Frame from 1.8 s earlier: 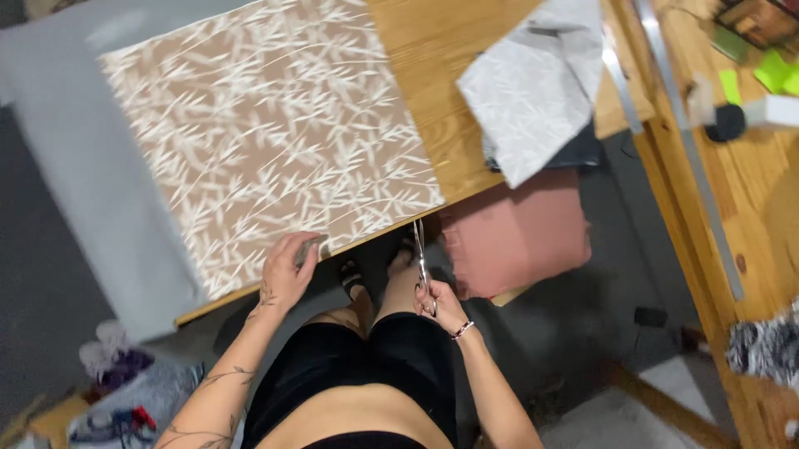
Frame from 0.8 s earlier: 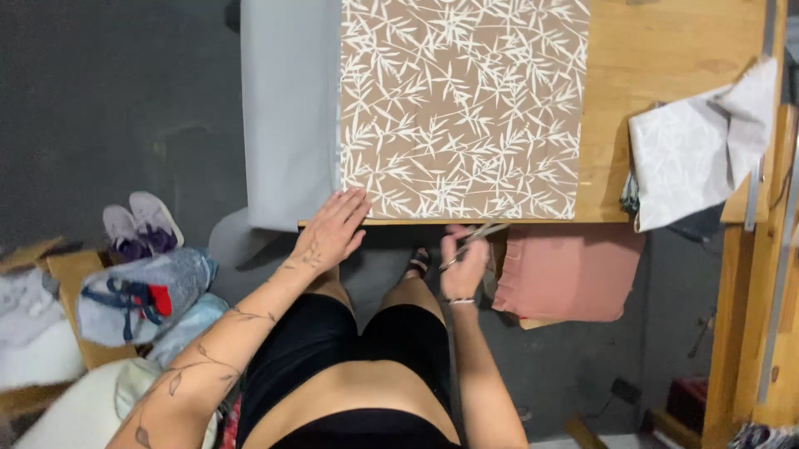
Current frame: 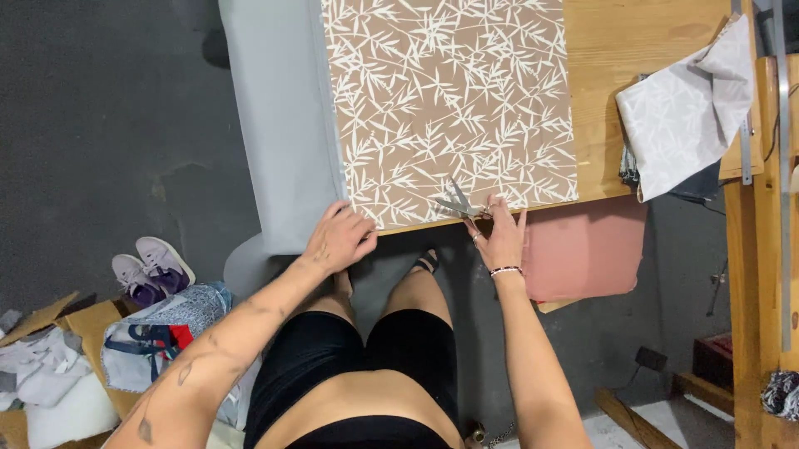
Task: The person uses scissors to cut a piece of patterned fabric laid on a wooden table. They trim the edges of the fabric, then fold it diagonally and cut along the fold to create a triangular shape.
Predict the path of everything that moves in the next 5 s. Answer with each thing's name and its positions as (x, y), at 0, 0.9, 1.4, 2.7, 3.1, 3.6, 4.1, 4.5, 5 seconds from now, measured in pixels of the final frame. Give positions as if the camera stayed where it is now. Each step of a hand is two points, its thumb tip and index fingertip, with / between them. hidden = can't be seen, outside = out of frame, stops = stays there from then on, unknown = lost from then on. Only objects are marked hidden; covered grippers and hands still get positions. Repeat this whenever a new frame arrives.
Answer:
metal scissors: (467, 213) (531, 185) (545, 189) (549, 227) (543, 209) (393, 274) (364, 279) (357, 276) (356, 274)
left hand: (377, 234)/(370, 230) (443, 202)/(419, 146) (437, 217)/(418, 169) (513, 146)/(515, 103) (526, 231)/(537, 196) (356, 244)/(358, 223) (342, 243)/(341, 227) (342, 243)/(346, 227) (344, 241)/(348, 230)
right hand: (466, 225)/(487, 212) (511, 203)/(545, 195) (528, 211)/(555, 207) (532, 225)/(534, 229) (519, 218)/(533, 226) (386, 306)/(404, 298) (349, 300)/(362, 316) (343, 295)/(361, 313) (341, 294)/(359, 312)

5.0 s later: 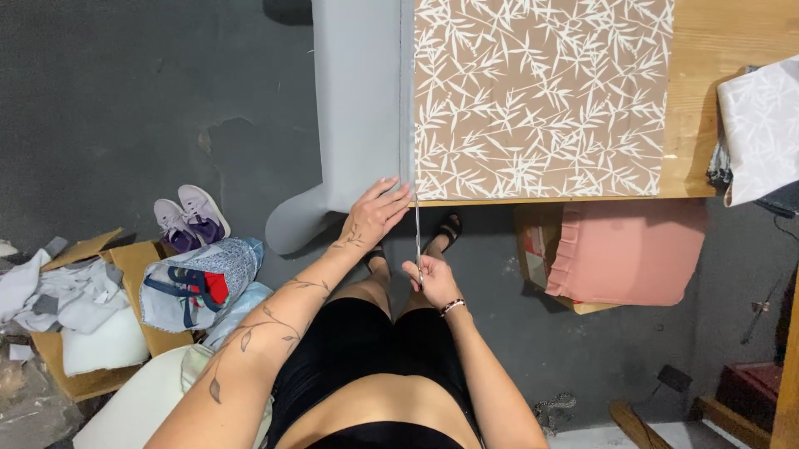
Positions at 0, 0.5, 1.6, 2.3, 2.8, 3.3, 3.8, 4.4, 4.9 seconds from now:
metal scissors: (418, 243) (416, 240) (417, 230) (416, 216) (416, 209) (416, 192) (417, 191) (418, 180) (419, 174)
large gray fabric sheet: (365, 75) (365, 75) (363, 72) (365, 64) (364, 59) (364, 58) (364, 55) (365, 49) (366, 48)
left hand: (410, 208)/(415, 197) (411, 206)/(414, 196) (408, 203)/(409, 201) (408, 201)/(407, 200) (408, 199)/(405, 198) stops
right hand: (400, 261)/(416, 282) (396, 259)/(413, 280) (398, 244)/(412, 269) (397, 228)/(415, 255) (398, 228)/(412, 256) (400, 204)/(409, 237) (399, 200)/(411, 233) (400, 186)/(411, 221) (397, 180)/(409, 214)

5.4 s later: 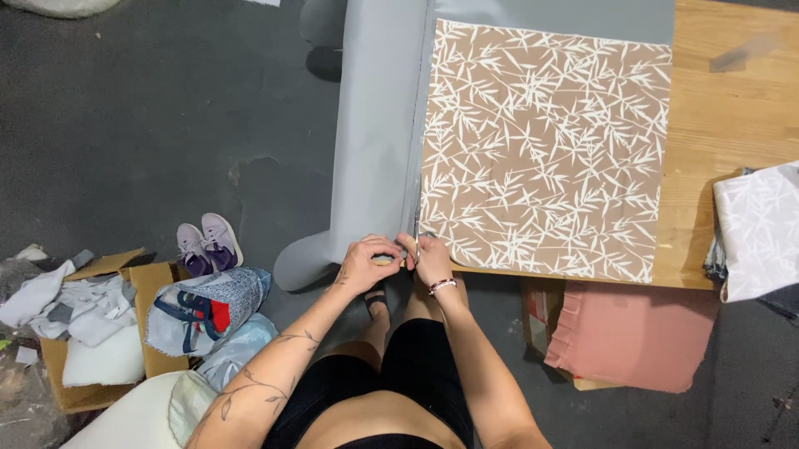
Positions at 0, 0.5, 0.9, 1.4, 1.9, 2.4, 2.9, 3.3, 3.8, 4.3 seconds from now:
metal scissors: (417, 227) (415, 229) (427, 226) (418, 208) (420, 197) (422, 201) (422, 192) (421, 180) (421, 179) (422, 172)
large gray fabric sheet: (382, 122) (379, 118) (379, 115) (381, 113) (383, 112) (384, 112) (384, 112) (383, 104) stops
left hand: (401, 261)/(400, 259) (393, 255)/(392, 254) (366, 237)/(364, 237) (381, 252)/(380, 248) (385, 255)/(383, 252) (388, 187)/(382, 187) (404, 165)/(394, 151) (410, 177)/(400, 187) (407, 184)/(395, 187) (405, 184)/(396, 186)
right hand: (398, 231)/(407, 262) (400, 233)/(405, 273) (422, 239)/(429, 279) (401, 213)/(408, 248) (406, 199)/(409, 233) (404, 204)/(413, 237) (403, 195)/(415, 227) (403, 182)/(412, 214) (399, 180)/(411, 212) (401, 171)/(414, 202)

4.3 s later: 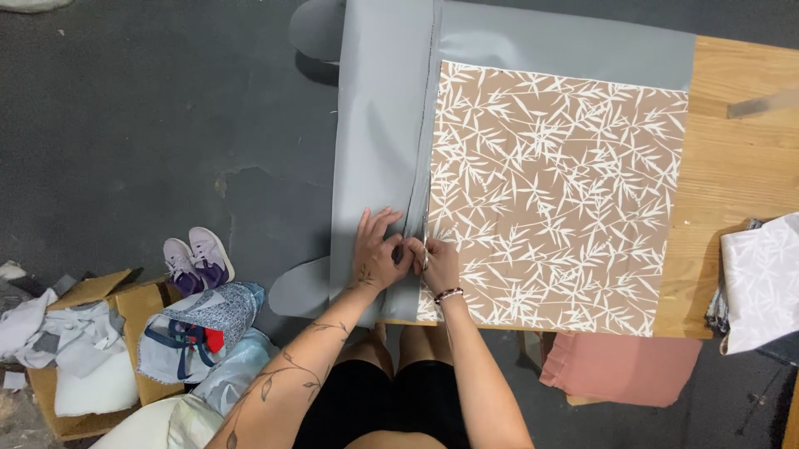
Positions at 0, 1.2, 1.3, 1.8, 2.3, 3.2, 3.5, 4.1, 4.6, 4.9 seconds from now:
metal scissors: (426, 233) (430, 200) (430, 202) (432, 181) (433, 185) (435, 172) (436, 173) (438, 156) stops
right hand: (404, 234)/(417, 265) (411, 199)/(418, 234) (409, 201)/(419, 235) (414, 180)/(419, 220) (411, 184)/(423, 218) (413, 170)/(422, 207) (410, 173)/(423, 207) (420, 157)/(424, 197) (412, 161)/(426, 196) (418, 156)/(421, 193)

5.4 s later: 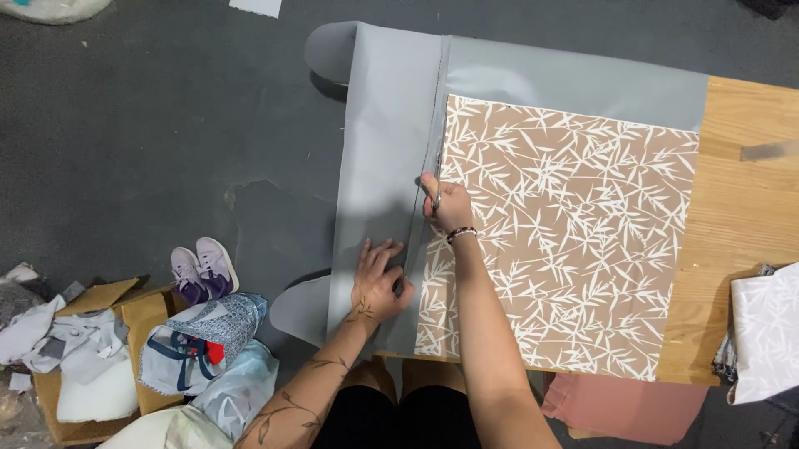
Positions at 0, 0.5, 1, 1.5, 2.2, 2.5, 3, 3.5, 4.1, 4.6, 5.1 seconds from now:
metal scissors: (439, 175) (438, 179) (436, 187) (504, 339) (627, 422) (645, 430) (656, 428) (615, 389) (605, 380) (611, 373) (617, 362)
large gray fabric sheet: (390, 182) (389, 182) (387, 195) (389, 224) stops
left hand: (404, 278)/(398, 280) (405, 278)/(399, 280) (403, 284)/(396, 288) (409, 277)/(398, 253) (635, 390)/(658, 380) (650, 387)/(674, 380) (659, 394)/(687, 367) (672, 359)/(678, 325) stops
right hand: (420, 173)/(424, 215) (415, 176)/(427, 213) (413, 186)/(428, 220) (483, 348)/(476, 378) (631, 442)/outside outside outside (639, 425)/(592, 412) (622, 422)/(590, 419) (627, 403)/(594, 405) (630, 390)/(601, 396)

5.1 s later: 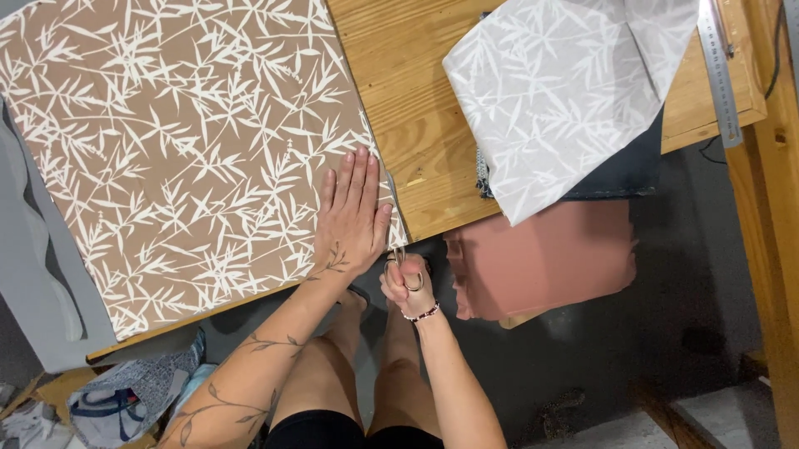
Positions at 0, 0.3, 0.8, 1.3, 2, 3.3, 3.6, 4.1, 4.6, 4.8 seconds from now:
metal scissors: (398, 234) (402, 227) (416, 252) (431, 265) (447, 198) (443, 190) (451, 194) (435, 186) (413, 241) (413, 248)
brown leaf-patterned fabric: (204, 137) (204, 137) (204, 137) (194, 149) (188, 133) (189, 121) (188, 123) (193, 122) (190, 127) (190, 130)
large gray fabric sheet: (22, 224) (22, 224) (22, 224) (1, 204) (11, 194) (7, 174) outside outside outside outside
left hand: (391, 202)/(376, 157) (395, 205)/(376, 157) (358, 267)/(349, 227) (337, 259)/(344, 231) (333, 253)/(340, 219) (384, 231)/(377, 218) (368, 234)/(378, 229) (375, 242)/(371, 220) (341, 230)/(345, 226) (345, 232)/(348, 228)
right hand: (416, 261)/(402, 283) (427, 258)/(399, 279) (443, 287)/(417, 303) (455, 302)/(428, 316) (470, 227)/(456, 253) (388, 223)/(404, 209) (392, 236)/(410, 213) (388, 224)/(412, 204) (435, 275)/(409, 280) (433, 269)/(405, 273)

